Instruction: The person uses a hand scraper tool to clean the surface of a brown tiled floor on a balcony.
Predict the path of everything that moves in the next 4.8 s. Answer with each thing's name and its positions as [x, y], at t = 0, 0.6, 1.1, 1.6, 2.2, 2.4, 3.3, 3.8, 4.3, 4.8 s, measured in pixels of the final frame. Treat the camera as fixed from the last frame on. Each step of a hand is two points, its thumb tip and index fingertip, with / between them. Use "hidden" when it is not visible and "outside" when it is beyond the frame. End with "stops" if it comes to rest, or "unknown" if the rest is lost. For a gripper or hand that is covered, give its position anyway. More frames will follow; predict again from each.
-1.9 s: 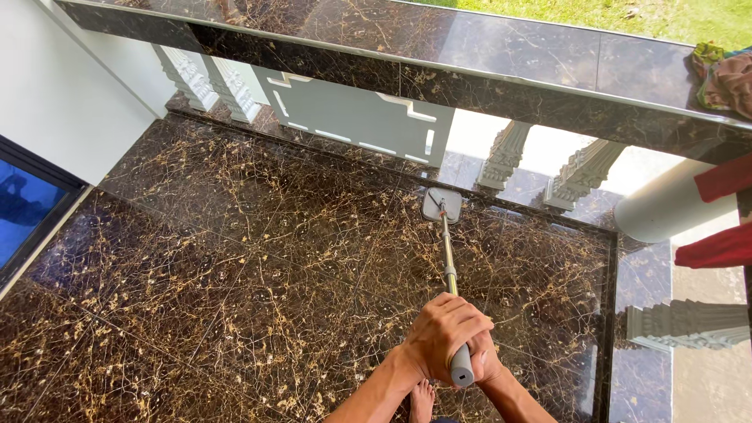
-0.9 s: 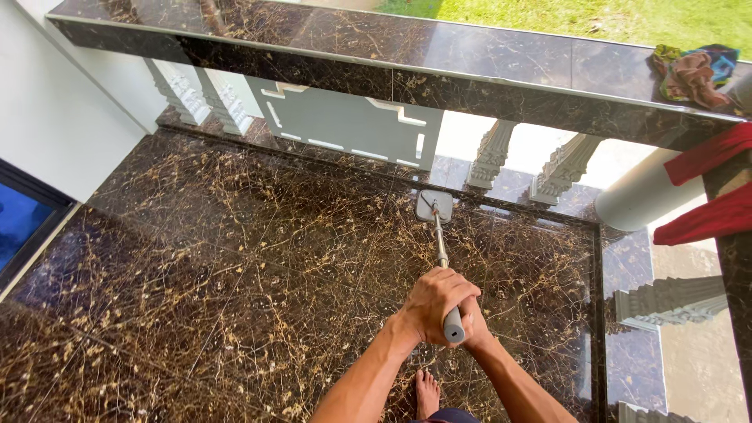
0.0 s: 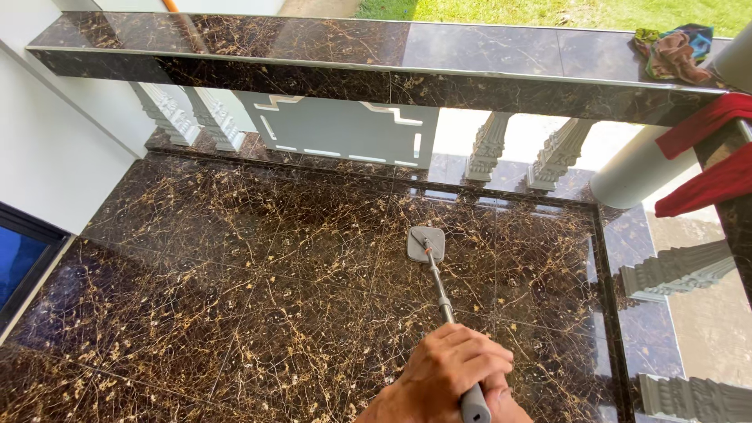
gray long-handled floor scraper with a square head: [444, 300] [447, 245] [443, 244] [435, 281] [436, 258] [435, 261] [417, 282] [405, 261] [425, 254] [425, 252]
left hand: [503, 384]/[503, 374] [486, 296]/[492, 289] [472, 294]/[477, 284] [483, 346]/[483, 328] [477, 322]/[476, 306] [471, 329]/[469, 318] [466, 347]/[466, 324] [457, 311]/[455, 296] [458, 297]/[458, 288] [450, 312]/[448, 303]
right hand: [474, 375]/[464, 363] [459, 304]/[451, 296] [452, 301]/[446, 289] [447, 348]/[451, 323] [452, 325]/[440, 309] [445, 339]/[434, 331] [437, 349]/[433, 315] [432, 321]/[428, 308] [448, 299]/[430, 293] [428, 323]/[422, 314]

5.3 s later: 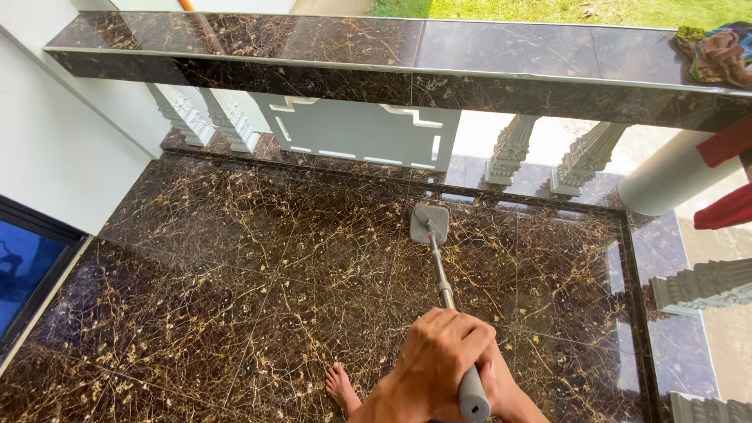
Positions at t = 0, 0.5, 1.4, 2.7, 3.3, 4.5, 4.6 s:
gray long-handled floor scraper with a square head: [444, 286] [436, 294] [431, 278] [432, 266] [437, 295] [429, 276] [430, 279]
left hand: [483, 364]/[482, 345] [491, 359]/[491, 356] [448, 346]/[452, 328] [456, 331]/[459, 314] [491, 375]/[488, 344] [459, 353]/[462, 329] [465, 361]/[465, 331]
right hand: [459, 366]/[451, 333] [471, 360]/[457, 339] [427, 356]/[420, 350] [440, 338]/[431, 332] [483, 369]/[455, 346] [446, 359]/[430, 347] [448, 366]/[432, 347]

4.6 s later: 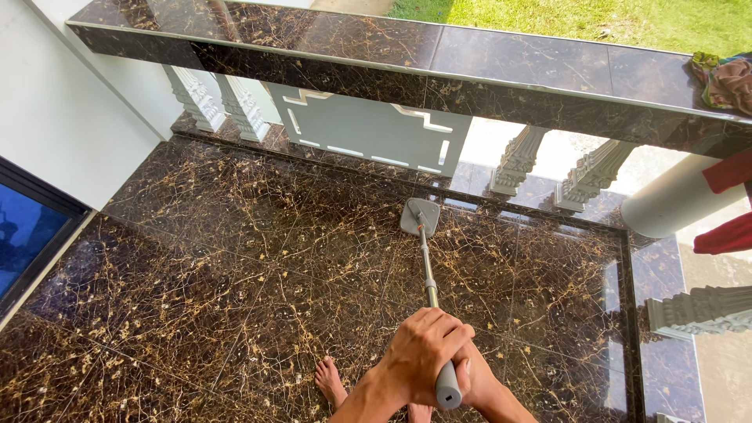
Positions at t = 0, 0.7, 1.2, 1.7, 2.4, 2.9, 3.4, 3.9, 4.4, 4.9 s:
gray long-handled floor scraper with a square head: [430, 283] [423, 282] [425, 266] [425, 284] [424, 273] [417, 281] [418, 296] [417, 266] [419, 269] [421, 293]
left hand: [461, 367]/[463, 337] [470, 345]/[467, 327] [452, 331]/[454, 313] [461, 364]/[462, 338] [461, 340]/[463, 323] [439, 358]/[443, 338] [468, 373]/[467, 342] [450, 330]/[451, 311] [446, 342]/[451, 324] [476, 364]/[471, 337]
right hand: [443, 371]/[428, 351] [431, 353]/[426, 343] [432, 339]/[425, 334] [441, 370]/[427, 357] [437, 348]/[426, 337] [419, 365]/[411, 356] [447, 370]/[432, 347] [427, 337]/[419, 329] [429, 346]/[419, 337] [451, 357]/[432, 342]

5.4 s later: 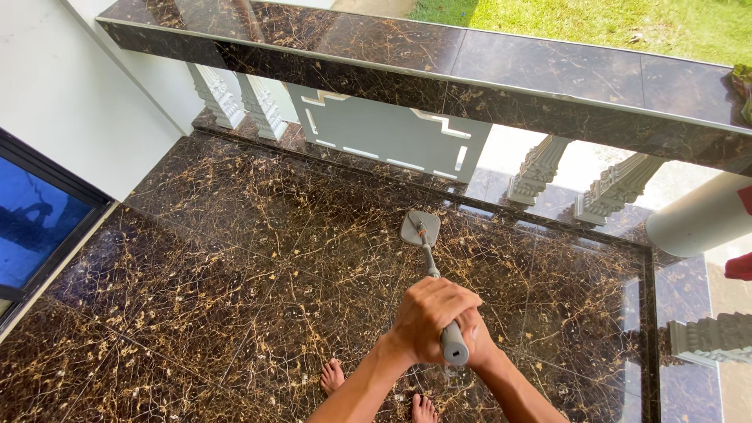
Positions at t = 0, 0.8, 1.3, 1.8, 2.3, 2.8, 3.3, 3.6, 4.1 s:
gray long-handled floor scraper with a square head: [432, 269] [430, 274] [428, 273] [432, 269] [432, 263] [434, 275] [435, 281] [433, 274] [441, 296]
left hand: [471, 321]/[474, 307] [460, 335]/[462, 313] [469, 326]/[474, 314] [467, 317]/[470, 307] [458, 314]/[457, 309] [474, 335]/[474, 321] [464, 341]/[469, 334] [455, 336]/[460, 325] [475, 380]/[481, 354]
right hand: [443, 324]/[434, 316] [435, 338]/[425, 324] [438, 327]/[433, 320] [446, 323]/[430, 308] [436, 315]/[431, 314] [437, 335]/[434, 334] [430, 348]/[427, 334] [434, 345]/[427, 338] [445, 392]/[440, 354]

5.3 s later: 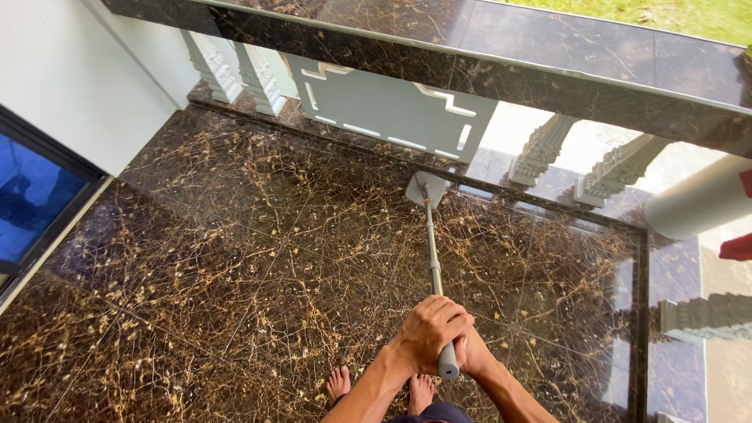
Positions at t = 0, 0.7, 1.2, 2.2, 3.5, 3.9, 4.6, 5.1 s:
gray long-handled floor scraper with a square head: [435, 266] [398, 289] [389, 281] [374, 272] [374, 301] [379, 255] [367, 270] [344, 293]
left hand: [463, 338]/[467, 325] [424, 367]/[428, 349] [385, 351]/[393, 342] [391, 347]/[398, 348] [382, 375]/[386, 371] [392, 317]/[398, 309] [367, 351]/[379, 335] [356, 390]/[366, 381]
right hand: [443, 344]/[433, 332] [423, 373]/[417, 351] [395, 353]/[393, 349] [390, 324]/[385, 323] [426, 375]/[416, 353] [390, 317]/[386, 307] [367, 353]/[370, 329] [392, 372]/[387, 350]

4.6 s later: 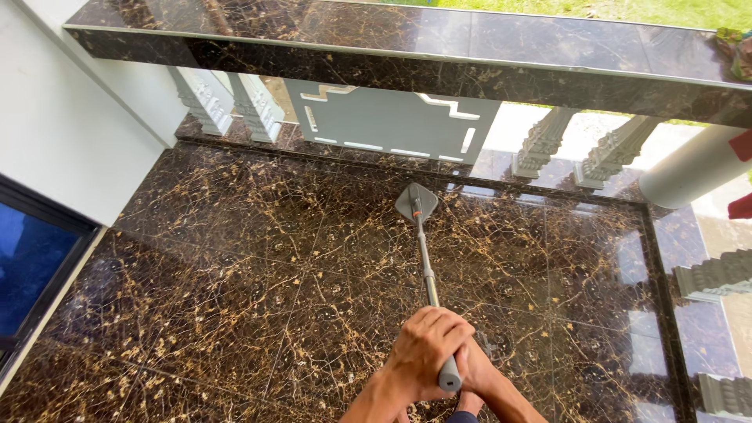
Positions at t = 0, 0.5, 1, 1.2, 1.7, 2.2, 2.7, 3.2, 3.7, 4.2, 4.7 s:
gray long-handled floor scraper with a square head: [428, 274] [416, 301] [431, 252] [423, 229] [420, 223] [409, 253] [404, 222] [401, 235] [399, 257] [395, 227] [385, 220]
left hand: [460, 352]/[467, 335] [485, 390]/[489, 380] [484, 329]/[490, 327] [464, 292]/[472, 283] [459, 282]/[462, 272] [479, 294]/[475, 301] [446, 283]/[447, 276] [433, 300]/[440, 289] [465, 295]/[464, 300] [444, 268]/[445, 266] [417, 268]/[420, 263]
right hand: [437, 357]/[432, 333] [470, 370]/[455, 350] [455, 331]/[445, 313] [441, 293]/[433, 279] [433, 285]/[427, 274] [448, 319]/[441, 307] [418, 290]/[414, 278] [411, 309]/[409, 299] [448, 308]/[436, 300] [422, 285]/[416, 280] [397, 279]/[395, 274]

